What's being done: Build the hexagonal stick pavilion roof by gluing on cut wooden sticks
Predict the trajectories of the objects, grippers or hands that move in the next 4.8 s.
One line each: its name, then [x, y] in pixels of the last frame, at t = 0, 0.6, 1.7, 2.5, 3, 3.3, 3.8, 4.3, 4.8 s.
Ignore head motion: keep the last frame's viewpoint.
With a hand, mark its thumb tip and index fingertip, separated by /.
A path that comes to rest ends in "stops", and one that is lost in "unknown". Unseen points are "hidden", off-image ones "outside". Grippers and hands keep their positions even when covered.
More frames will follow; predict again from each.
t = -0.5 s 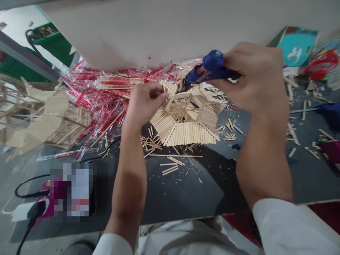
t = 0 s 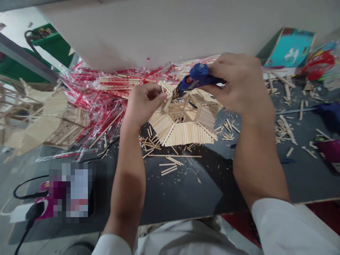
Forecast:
blue hot glue gun: [198, 78] [204, 73] [207, 66] [209, 67] [199, 78] [201, 75] [214, 58] [204, 70] [201, 73]
right hand: [196, 88]/[195, 76] [198, 82]/[201, 75] [199, 78]/[204, 67] [200, 78]/[205, 68] [197, 85]/[200, 81] [198, 80]/[200, 73] [196, 91]/[213, 51] [201, 86]/[201, 73] [200, 82]/[197, 74]

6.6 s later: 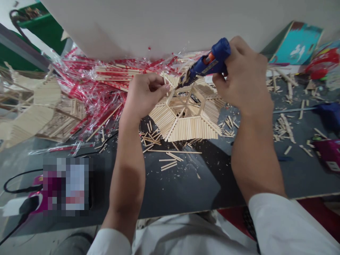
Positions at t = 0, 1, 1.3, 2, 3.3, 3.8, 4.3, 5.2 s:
blue hot glue gun: [211, 62] [257, 50] hidden hidden [242, 94] stops
short wooden stick: [171, 97] [170, 95] [170, 94] [181, 82] [173, 91] [174, 90] stops
left hand: [170, 89]/[166, 90] [168, 89]/[167, 89] [167, 88]/[169, 87] [179, 87]/[180, 89] [168, 86]/[172, 86] [169, 87]/[173, 87] [170, 87]/[173, 88] [169, 88]/[174, 83]
right hand: [215, 78]/[208, 58] [238, 71]/[261, 54] unknown

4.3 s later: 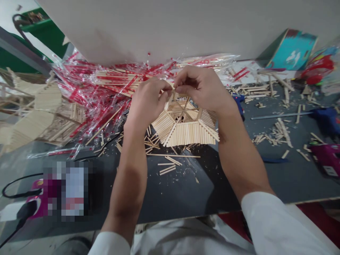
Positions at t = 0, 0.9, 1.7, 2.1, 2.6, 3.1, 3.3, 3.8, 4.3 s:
left hand: [169, 93]/[172, 94] [168, 94]/[173, 89] [168, 94]/[174, 92] [168, 94]/[174, 92] [165, 94]/[170, 89] [165, 96]/[171, 93] [166, 97]/[170, 92] [165, 97]/[171, 93] [162, 96]/[164, 89]
right hand: [173, 89]/[176, 89] [174, 94]/[170, 87] [173, 95]/[172, 92] [173, 95]/[171, 92] [177, 95]/[170, 84] [177, 95]/[172, 90] [177, 95]/[173, 90] [177, 95]/[174, 91] [183, 89]/[178, 78]

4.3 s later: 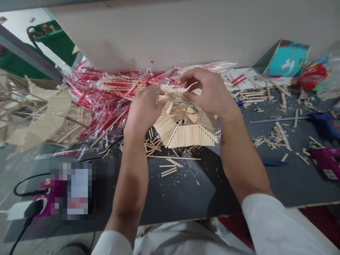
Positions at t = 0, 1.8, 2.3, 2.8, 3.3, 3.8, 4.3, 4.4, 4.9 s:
blue hot glue gun: [239, 104] [265, 72] [241, 62] [267, 72] [252, 82] [256, 62] [231, 73] [230, 74] [227, 77]
left hand: [164, 101]/[166, 95] [169, 109]/[181, 84] [168, 108]/[170, 96] [171, 101]/[173, 96] [168, 101]/[170, 96] [166, 101]/[167, 96] [166, 108]/[166, 100] [167, 109]/[167, 102] [176, 110]/[166, 78]
right hand: [184, 95]/[179, 85] [247, 87]/[264, 81] [237, 81]/[240, 65] [255, 91]/[264, 86] [240, 94]/[252, 95] [232, 84]/[247, 73] [223, 86]/[229, 72] [223, 87]/[230, 71] [221, 88]/[226, 74]

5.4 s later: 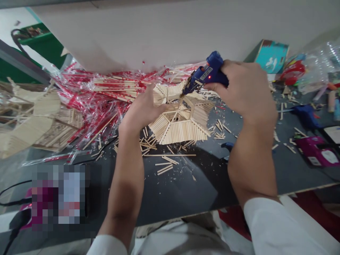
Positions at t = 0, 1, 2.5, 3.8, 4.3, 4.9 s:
blue hot glue gun: [208, 73] [208, 74] [196, 65] [198, 68] [195, 78] [205, 51]
left hand: [166, 106]/[159, 84] [165, 108]/[157, 89] [163, 108]/[160, 85] [164, 108]/[158, 91] stops
right hand: [205, 84]/[206, 76] [205, 85]/[207, 77] [194, 67]/[195, 52] [198, 71]/[197, 60] [200, 82]/[192, 74] [208, 68]/[219, 32]

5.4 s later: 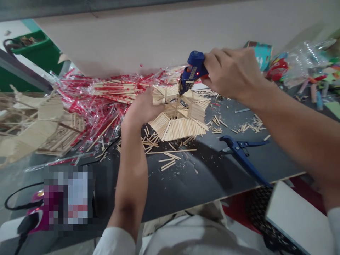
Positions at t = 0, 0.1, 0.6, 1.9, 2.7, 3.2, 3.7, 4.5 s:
blue hot glue gun: [194, 70] [192, 73] [190, 78] [195, 83] [196, 80] [238, 54] [219, 109] [221, 110]
left hand: [164, 107]/[161, 94] [164, 107]/[161, 95] [164, 107]/[158, 93] [163, 108]/[158, 94] [164, 107]/[158, 94] [164, 107]/[156, 89] [164, 107]/[153, 87] [163, 108]/[155, 92]
right hand: [203, 74]/[200, 65] [203, 74]/[198, 67] [203, 72]/[194, 71] [203, 78]/[200, 74] [204, 74]/[199, 69] [222, 72]/[238, 60] [219, 114]/[223, 109] [178, 159]/[177, 161]

